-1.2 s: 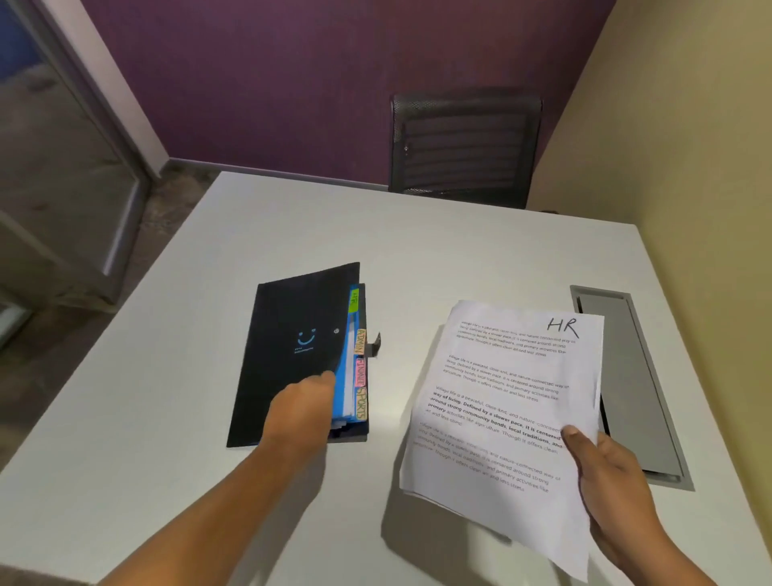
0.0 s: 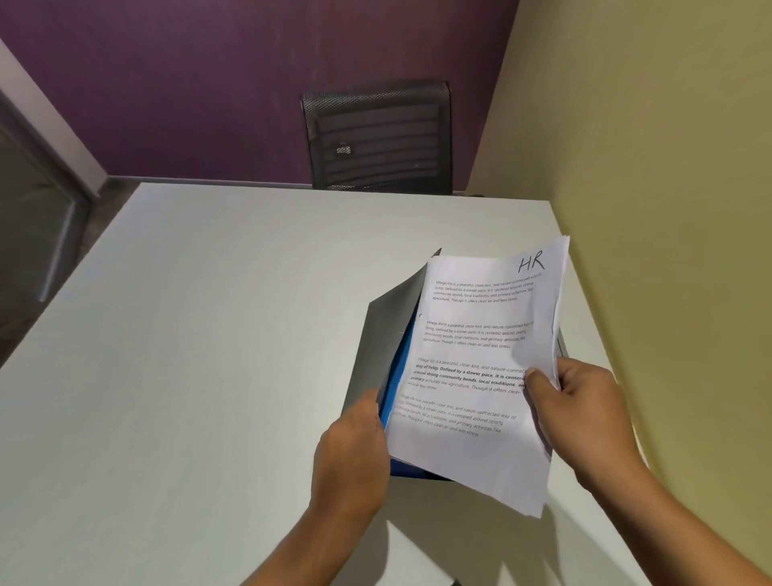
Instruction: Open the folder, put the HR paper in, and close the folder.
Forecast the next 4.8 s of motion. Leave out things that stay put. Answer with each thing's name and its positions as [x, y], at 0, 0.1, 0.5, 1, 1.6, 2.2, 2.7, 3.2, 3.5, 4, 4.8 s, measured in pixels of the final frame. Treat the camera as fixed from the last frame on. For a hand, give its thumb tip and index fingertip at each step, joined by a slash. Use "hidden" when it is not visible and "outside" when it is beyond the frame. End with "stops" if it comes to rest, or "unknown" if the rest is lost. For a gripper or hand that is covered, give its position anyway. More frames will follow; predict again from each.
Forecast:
black expanding folder with smiley: [396, 362] [396, 360] [398, 350] [390, 348] [390, 350] [382, 342] [385, 336] [390, 342] [393, 345] [400, 358] [409, 366]
white papers marked HR: [476, 369] [472, 366] [475, 363] [452, 351] [433, 345] [423, 337] [404, 338] [417, 349] [421, 348] hidden hidden
left hand: [364, 408]/[374, 427] [364, 407]/[372, 426] [374, 393]/[384, 394] [369, 391]/[377, 391] [384, 392]/[395, 385] [372, 391]/[379, 378] [372, 385]/[379, 371] [387, 387]/[397, 375] [398, 394]/[403, 380] [435, 397]/[439, 382] [408, 424]/[391, 362]
right hand: [537, 372]/[538, 404] [535, 371]/[534, 401] [532, 357]/[538, 389] [503, 338]/[501, 363] [457, 328]/[456, 327] [450, 340]/[453, 318] [422, 335]/[425, 323] [423, 351]/[439, 329] [426, 326]/[436, 311] [431, 364]/[449, 390] [481, 361]/[480, 374]

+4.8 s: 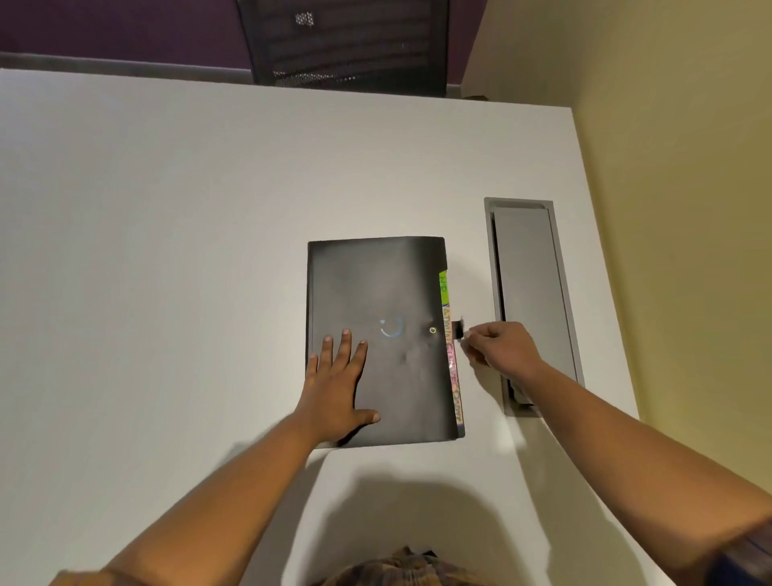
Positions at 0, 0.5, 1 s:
right hand: [472, 335]/[469, 351] [439, 325]/[460, 329] [436, 326]/[458, 327]

